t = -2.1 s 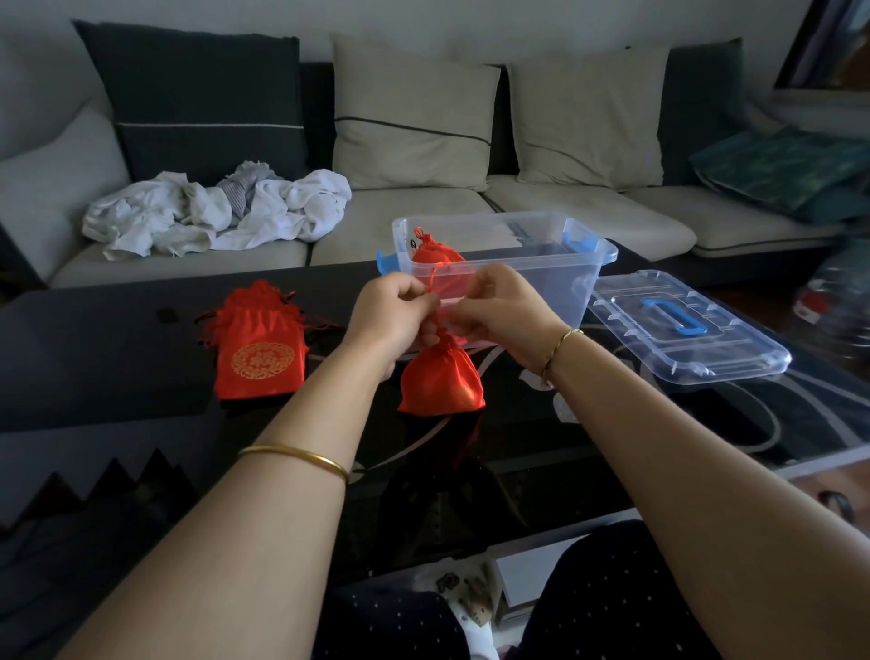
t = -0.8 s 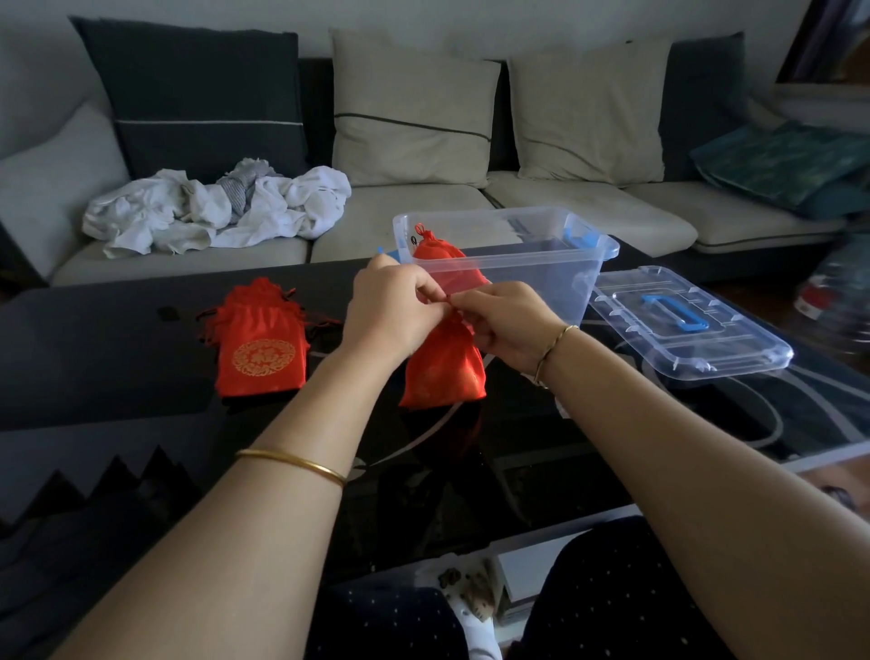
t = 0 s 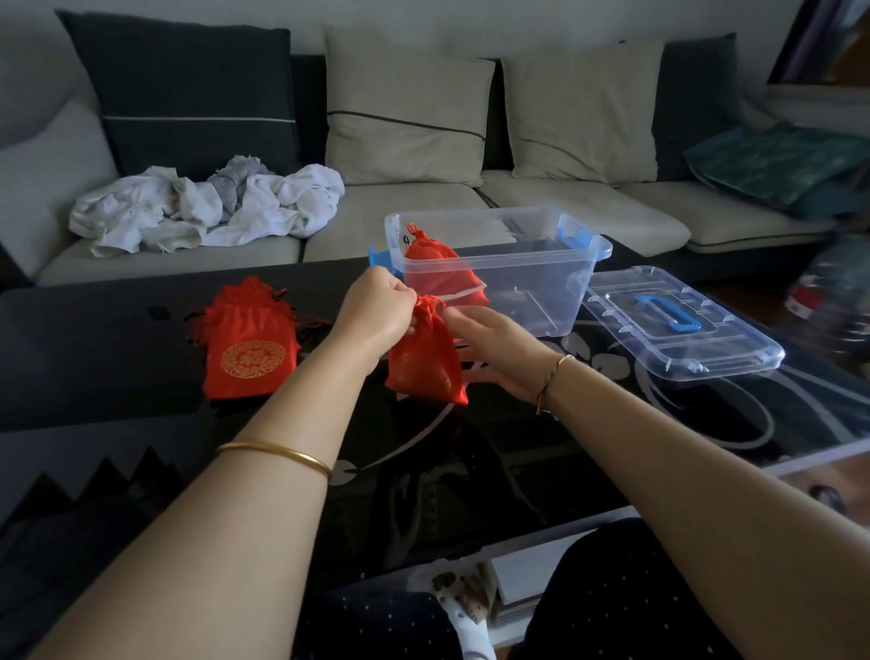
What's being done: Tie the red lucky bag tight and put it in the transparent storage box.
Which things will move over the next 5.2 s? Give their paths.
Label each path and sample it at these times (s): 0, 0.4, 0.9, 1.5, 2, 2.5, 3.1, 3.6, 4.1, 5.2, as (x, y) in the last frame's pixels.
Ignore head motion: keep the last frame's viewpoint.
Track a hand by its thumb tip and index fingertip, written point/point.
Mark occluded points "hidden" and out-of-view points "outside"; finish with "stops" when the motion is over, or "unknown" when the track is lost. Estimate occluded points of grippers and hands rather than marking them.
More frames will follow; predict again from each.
red drawstring lucky bag: (427, 359) (446, 331) (517, 233) (535, 312) stops
red drawstring lucky bag: (252, 350) (252, 350) (252, 350) (252, 350) (252, 350) (285, 352) (406, 357) (410, 360) (417, 350) (439, 368)
left hand: (405, 289)/(413, 302) (405, 257)/(413, 261) (412, 215)/(429, 219) (310, 256)/(314, 253) (242, 381)/(214, 379) (272, 346)/(251, 356) (393, 324)/(397, 312) (377, 305)/(384, 291) (331, 292)/(351, 315) (432, 263)/(438, 272)
right hand: (439, 317)/(429, 322) (460, 328)/(466, 315) (531, 208)/(535, 207) (464, 197)/(454, 200) (294, 368)/(298, 365) (314, 372)/(307, 355) (469, 328)/(463, 300) (463, 307)/(452, 324) (481, 296)/(474, 317) (447, 248)/(434, 263)

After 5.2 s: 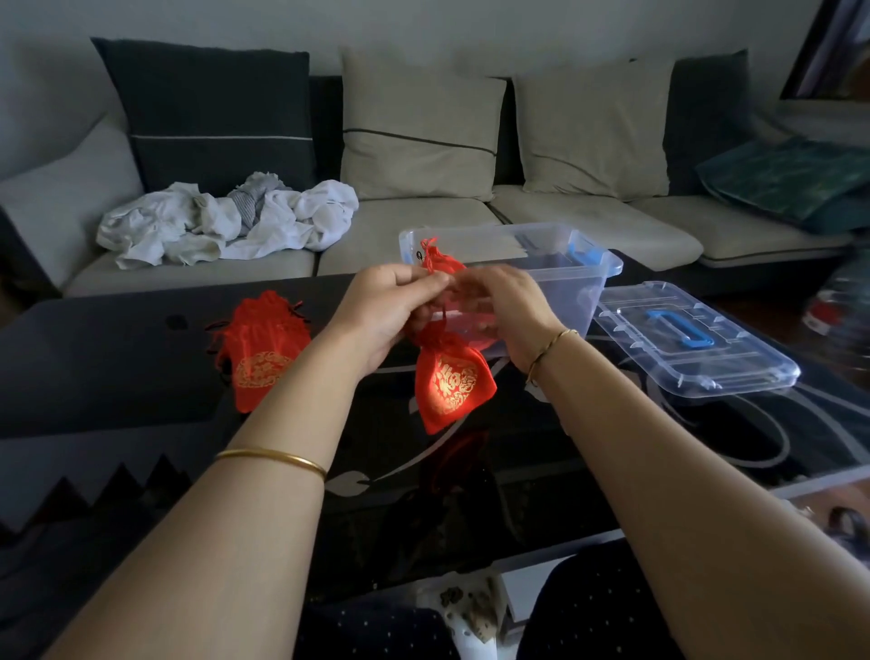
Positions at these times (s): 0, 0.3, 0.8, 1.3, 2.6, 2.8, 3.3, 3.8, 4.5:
red drawstring lucky bag: (451, 382) (448, 383) (429, 386) (434, 403) (468, 382) (470, 390) (460, 380) (441, 380) (458, 359)
left hand: (446, 280)/(451, 289) (437, 280)/(448, 281) (437, 294)/(456, 282) (432, 276)/(452, 250) (443, 299)/(452, 312) (466, 319)/(464, 328) (439, 303)/(440, 312) (429, 309)/(432, 316) (448, 308)/(446, 299)
right hand: (460, 265)/(447, 280) (454, 275)/(447, 296) (451, 302)/(429, 302) (432, 305)/(428, 310) (493, 266)/(491, 290) (466, 257)/(461, 286) (443, 325)/(446, 318) (434, 321)/(433, 320) (449, 307)/(451, 318)

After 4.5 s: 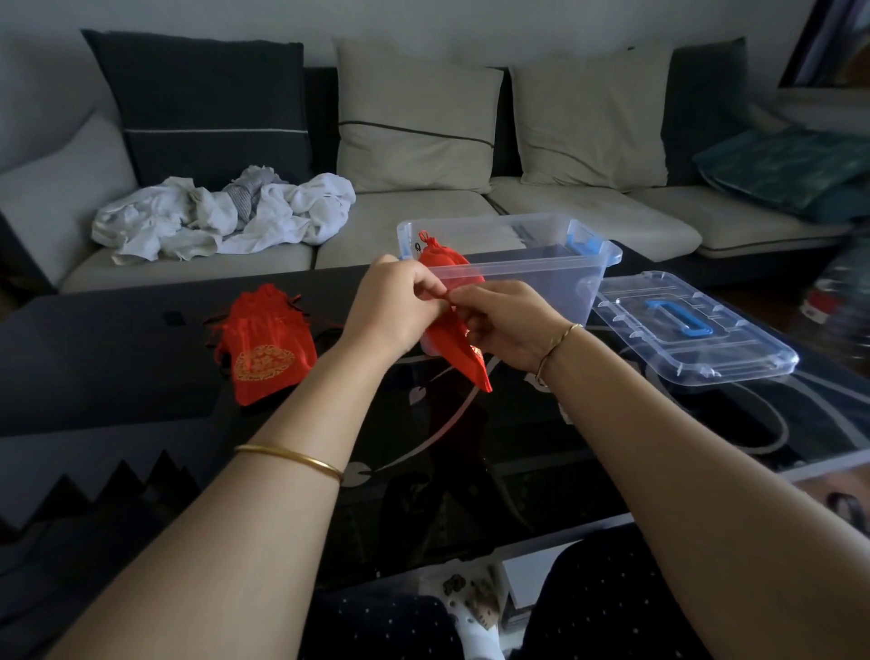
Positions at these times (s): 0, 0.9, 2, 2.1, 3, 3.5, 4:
red drawstring lucky bag: (458, 348) (469, 340) (519, 300) stops
red drawstring lucky bag: (269, 357) (269, 357) (269, 357) (269, 357) (286, 369) (386, 358) (437, 355)
left hand: (447, 298)/(445, 290) (409, 266)/(419, 279) (344, 262)/(348, 252) (316, 303)/(318, 289) (271, 350)/(261, 371) (337, 309)/(343, 346) (424, 323)/(422, 315)
right hand: (449, 297)/(451, 308) (483, 329)/(491, 313) (500, 197)/(484, 194) (425, 237)/(413, 236) (300, 384)/(301, 380) (411, 369)/(408, 356) (478, 341)/(477, 316)

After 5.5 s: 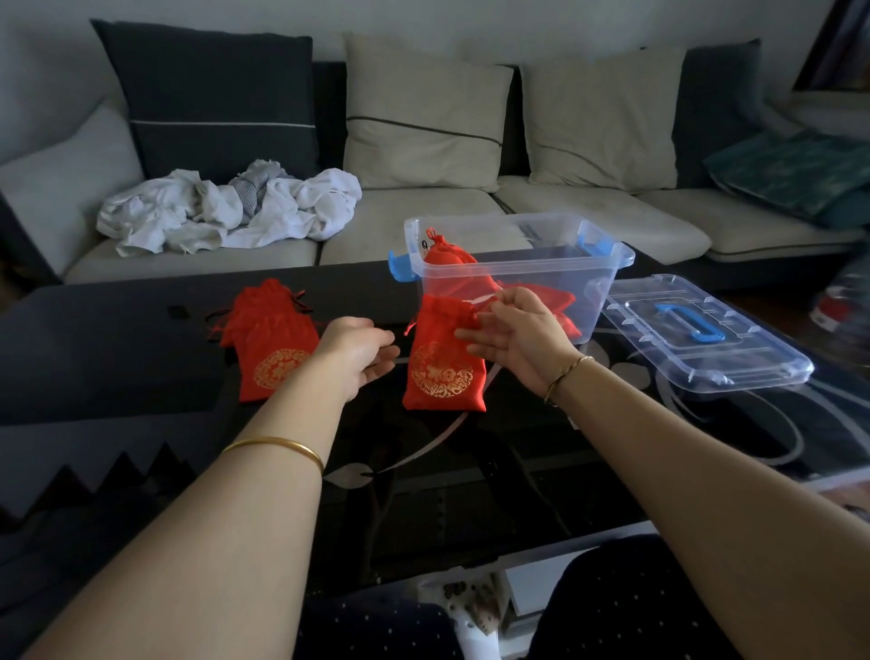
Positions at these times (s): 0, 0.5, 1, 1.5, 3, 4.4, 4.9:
red drawstring lucky bag: (446, 357) (442, 351) (442, 352) (442, 359) (422, 374) (415, 361) (440, 370)
left hand: (391, 338)/(374, 321) (399, 331)/(403, 329) (361, 311)/(370, 314) (325, 308)/(341, 310) (436, 277)/(443, 267) (363, 277)/(381, 303) (371, 263)/(375, 276)
right hand: (491, 302)/(488, 304) (495, 299)/(492, 301) (511, 309)/(505, 320) (549, 312)/(543, 321) (442, 294)/(440, 320) (483, 261)/(478, 280) (489, 272)/(486, 288)

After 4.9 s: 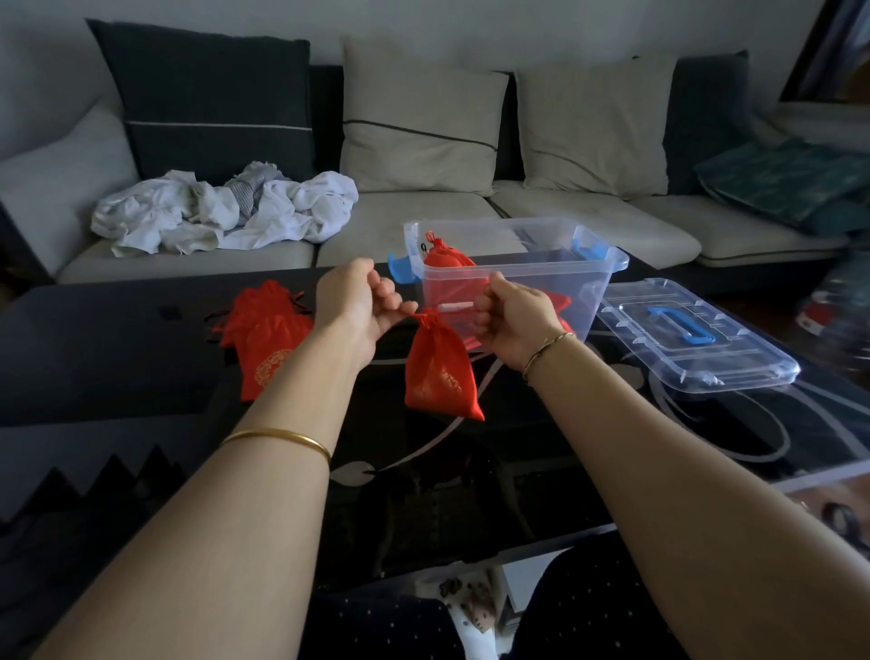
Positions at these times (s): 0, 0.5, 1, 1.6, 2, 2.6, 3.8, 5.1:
red drawstring lucky bag: (440, 370) (448, 383) (446, 379) (425, 374) (423, 370) (442, 369) (459, 338) (537, 301)
left hand: (374, 266)/(379, 278) (461, 300)/(456, 314) (455, 294)/(451, 310) (427, 292)/(434, 303) (411, 277)/(411, 279) (446, 304)/(444, 295) (439, 269)/(443, 276) (365, 245)/(370, 241)
right hand: (488, 275)/(486, 290) (479, 249)/(451, 279) (455, 299)/(448, 289) (427, 320)/(432, 302) (438, 308)/(437, 313) (446, 304)/(455, 315) (488, 338)/(488, 327) (480, 227)/(477, 223)

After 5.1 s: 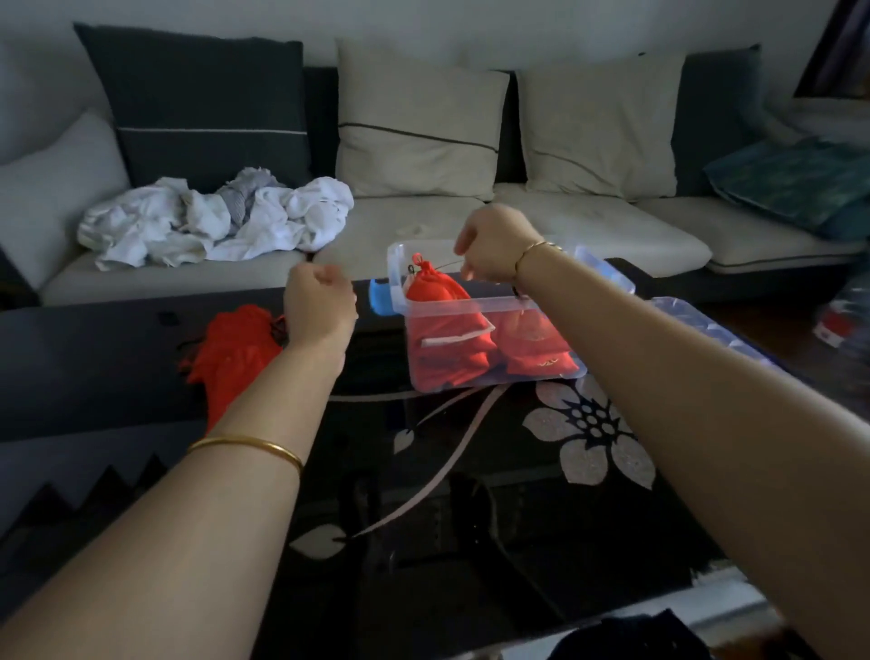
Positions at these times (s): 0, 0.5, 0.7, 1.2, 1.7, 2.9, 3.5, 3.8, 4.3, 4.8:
red drawstring lucky bag: (238, 374) (252, 393) (254, 397) (325, 402) (401, 414) (392, 410) (396, 397) (381, 404) (380, 405) (403, 443)
left hand: (337, 277)/(344, 271) (231, 408)/(218, 419) (230, 404)/(219, 416) (294, 343)/(297, 358) (396, 370)/(399, 364) (319, 337)/(339, 349) (290, 343)/(310, 375) (293, 380)/(282, 376) (384, 287)/(407, 303) (431, 322)/(442, 326)
right hand: (466, 255)/(464, 250) (286, 412)/(287, 413) (265, 407)/(288, 418) (367, 410)/(368, 400) (456, 367)/(449, 358) (479, 344)/(471, 347) (483, 327)/(479, 354) (516, 347)/(520, 357) (469, 260)/(452, 300) (453, 279)/(426, 327)

